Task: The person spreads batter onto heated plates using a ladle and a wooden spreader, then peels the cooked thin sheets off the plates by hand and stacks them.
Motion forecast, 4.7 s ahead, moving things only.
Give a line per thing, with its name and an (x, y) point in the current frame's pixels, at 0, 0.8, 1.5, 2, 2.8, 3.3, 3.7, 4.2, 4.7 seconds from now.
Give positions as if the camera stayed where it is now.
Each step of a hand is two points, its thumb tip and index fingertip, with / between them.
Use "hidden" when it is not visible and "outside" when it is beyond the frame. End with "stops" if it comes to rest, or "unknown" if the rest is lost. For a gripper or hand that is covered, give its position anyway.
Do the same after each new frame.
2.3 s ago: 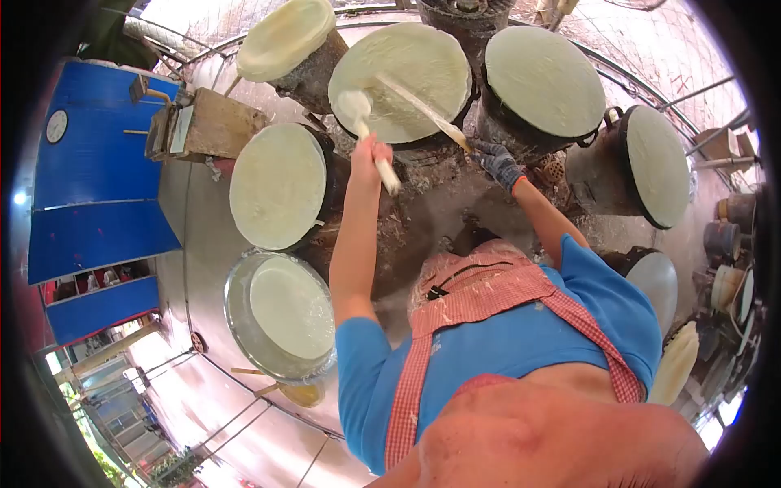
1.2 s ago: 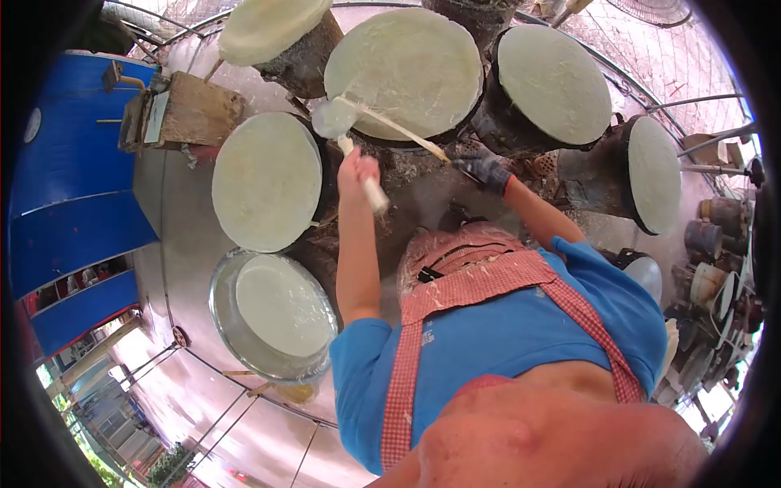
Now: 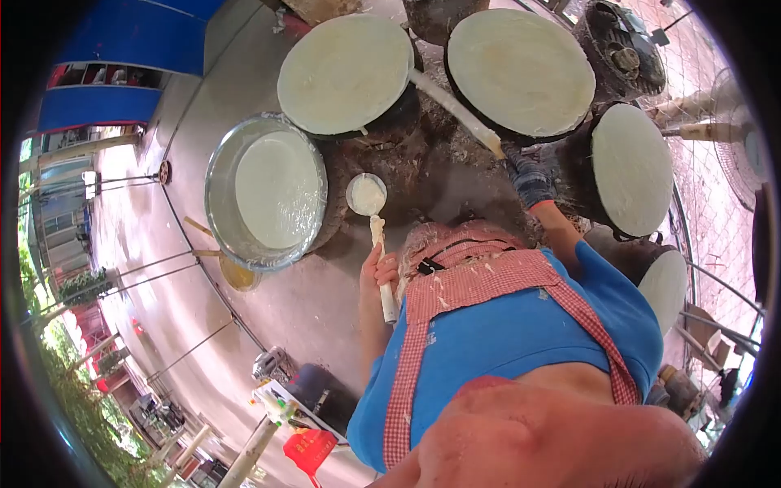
metal ladle with pale handle: (377, 232) (304, 241) (323, 247) (278, 246) (195, 235) (156, 222) (329, 217) (567, 406) (584, 416)
long wooden spreader: (459, 112) (398, 193) (428, 177) (342, 174) (254, 215) (215, 184) (402, 255) (503, 445) (541, 456)
left hand: (375, 244)/(377, 262) (305, 249)/(303, 266) (324, 257)/(321, 274) (288, 266)/(285, 252) (196, 236)/(199, 252) (160, 237)/(161, 242) (316, 224)/(299, 237) (558, 404)/(561, 400) (575, 406)/(587, 417)
right hand: (506, 163)/(506, 145) (451, 237)/(455, 220) (473, 227)/(478, 211) (402, 193)/(409, 180) (283, 241)/(293, 226) (268, 219)/(278, 204) (416, 317)/(422, 309) (463, 443)/(467, 444) (511, 436)/(515, 436)

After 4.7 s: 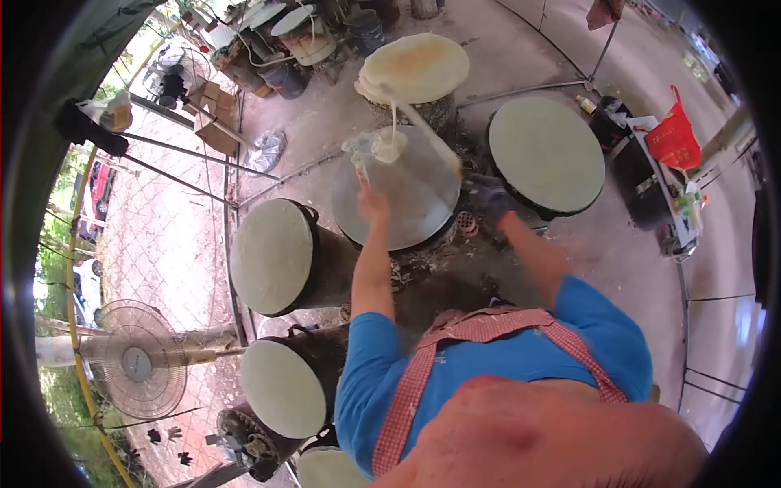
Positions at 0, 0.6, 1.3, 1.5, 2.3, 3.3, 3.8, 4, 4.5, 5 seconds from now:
metal ladle with pale handle: (362, 174) (348, 270) (350, 270) (354, 288) (374, 329) (398, 363) (385, 377) (369, 380) (365, 400) (388, 364)
long wooden spreader: (425, 129) (429, 165) (419, 157) (399, 180) (389, 186) (369, 202) (470, 198) (419, 251) (445, 206) (437, 194)
left hand: (375, 194)/(357, 173) (365, 291)/(344, 272) (369, 291)/(347, 278) (378, 302)/(353, 292) (399, 332)/(377, 331) (421, 361)/(400, 364) (401, 382)/(386, 376) (388, 399)/(383, 389) (390, 424)/(378, 404) (404, 382)/(403, 395)
right hand: (468, 184)/(462, 177) (434, 190)/(436, 188) (437, 176)/(436, 176) (443, 178)/(439, 175) (433, 160)/(429, 166) (410, 156)/(412, 162) (534, 222)/(531, 216) (466, 281)/(464, 270) (483, 245)/(479, 242) (470, 221)/(470, 211)

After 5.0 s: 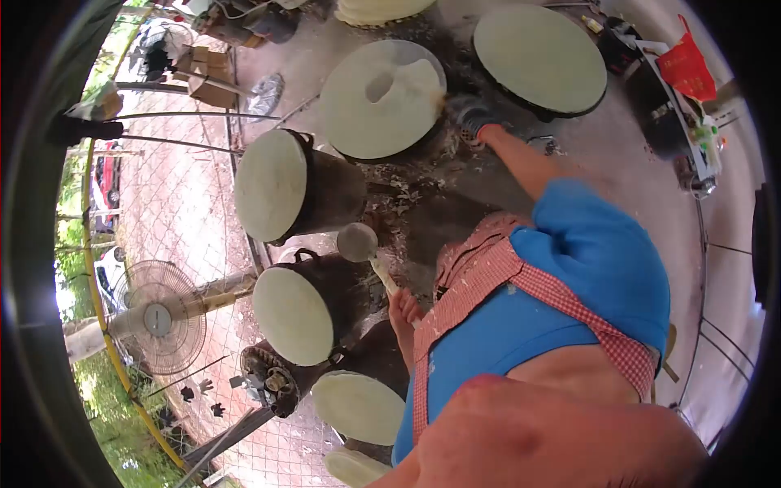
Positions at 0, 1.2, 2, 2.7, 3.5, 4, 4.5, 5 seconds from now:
metal ladle with pale handle: (381, 272) (371, 268) (350, 204) (371, 206) (476, 379) (526, 377) (553, 346) (566, 368)
long wooden spreader: (421, 98) (413, 83) (415, 97) (400, 156) (339, 345) (461, 427) (500, 418) (487, 475)
thin round batter sheet: (460, 458) (460, 458) (460, 458) (460, 458) (460, 458) (460, 458) (460, 458) (477, 473)
left hand: (398, 291)/(398, 305) (388, 283)/(392, 297) (358, 207)/(358, 220) (375, 213)/(381, 221) (483, 373)/(482, 373) (529, 369)/(535, 363) (553, 337)/(560, 329) (569, 361)/(575, 355)
right hand: (458, 121)/(459, 112) (445, 111)/(441, 102) (460, 93)/(456, 86) (452, 168)/(445, 154) (381, 308)/(374, 303) (429, 404)/(425, 408) (453, 438)/(456, 442) (444, 459)/(442, 464)

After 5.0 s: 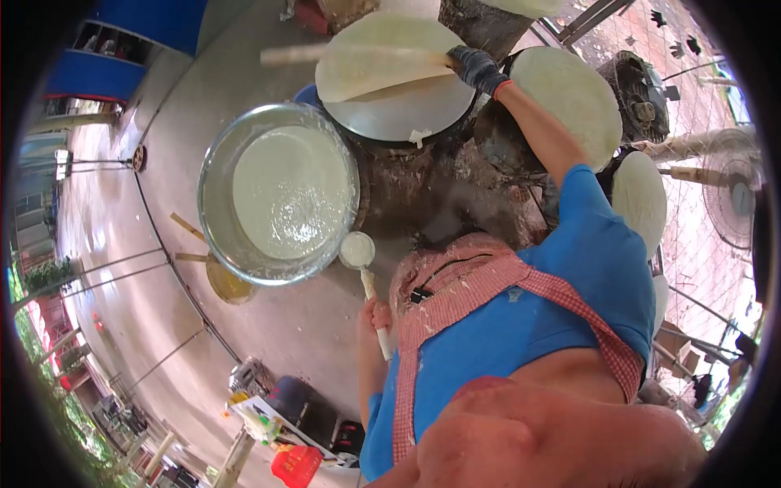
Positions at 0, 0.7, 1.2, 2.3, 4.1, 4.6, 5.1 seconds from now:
metal ladle with pale handle: (369, 284) (414, 201) (418, 200) (384, 297) (413, 201) (409, 214) (304, 239)
long wooden spreader: (360, 55) (505, 0) outside (538, 129) hidden outside (342, 92)
thin round batter sheet: (382, 55) outside outside outside outside hidden hidden
thin round batter sheet: (569, 102) (569, 102) (569, 102) (569, 102) outside outside outside
left hand: (374, 298)/(373, 311) (418, 226)/(425, 236) (426, 218)/(429, 213) (386, 311)/(392, 305) (417, 223)/(418, 235) (416, 232)/(423, 253) (321, 256)/(327, 256)
right hand: (452, 68)/(448, 54) outside outside/(563, 6) (561, 202)/(565, 193) unknown

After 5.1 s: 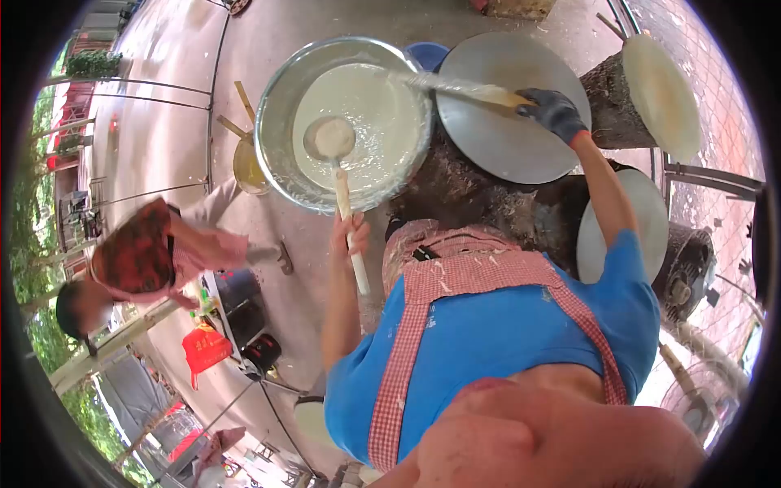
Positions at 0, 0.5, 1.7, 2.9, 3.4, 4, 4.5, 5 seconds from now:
metal ladle with pale handle: (343, 192) (337, 173) (306, 169) (489, 14) (404, 127) (413, 128) (374, 176) (361, 198)
long wooden spreader: (461, 89) (372, 166) (394, 167) (585, 122) (520, 96) (536, 106) (527, 115) (540, 100)
left hand: (347, 215)/(353, 218) (339, 175)/(334, 181) (301, 181)/(300, 194) (480, 56)/(476, 19) (390, 159)/(393, 127) (397, 159)/(398, 130) (390, 206)/(369, 180) (379, 224)/(361, 202)
right hand: (520, 107)/(523, 95) (404, 179)/(417, 170) (439, 231)/(438, 220) (562, 162)/(556, 161) (525, 142)/(518, 149) (547, 157)/(544, 154) (569, 148)/(566, 139) (574, 122)/(570, 117)

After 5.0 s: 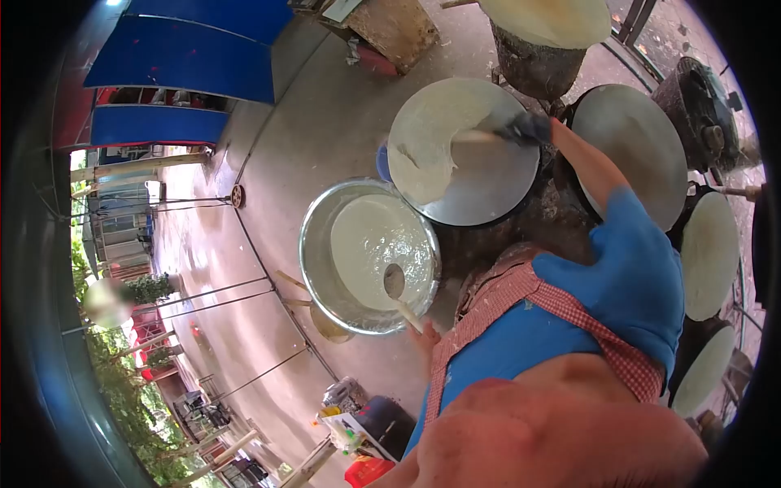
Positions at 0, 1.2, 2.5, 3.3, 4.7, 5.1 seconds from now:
metal ladle with pale handle: (406, 312) (384, 338) (404, 329) (427, 317) (450, 240) (445, 303)
long wooden spreader: (470, 135) (452, 240) (516, 215) (496, 177) (486, 216) (496, 259)
left hand: (429, 322)/(409, 314) (397, 353)/(385, 340) (409, 352)/(407, 363) (434, 336)/(427, 345) (455, 245)/(450, 256) (445, 310)/(451, 300)
right hand: (506, 124)/(502, 121) (484, 281)/(484, 270) (532, 254)/(530, 244) (508, 194)/(508, 192) (527, 268)/(529, 257) (537, 319)/(545, 307)

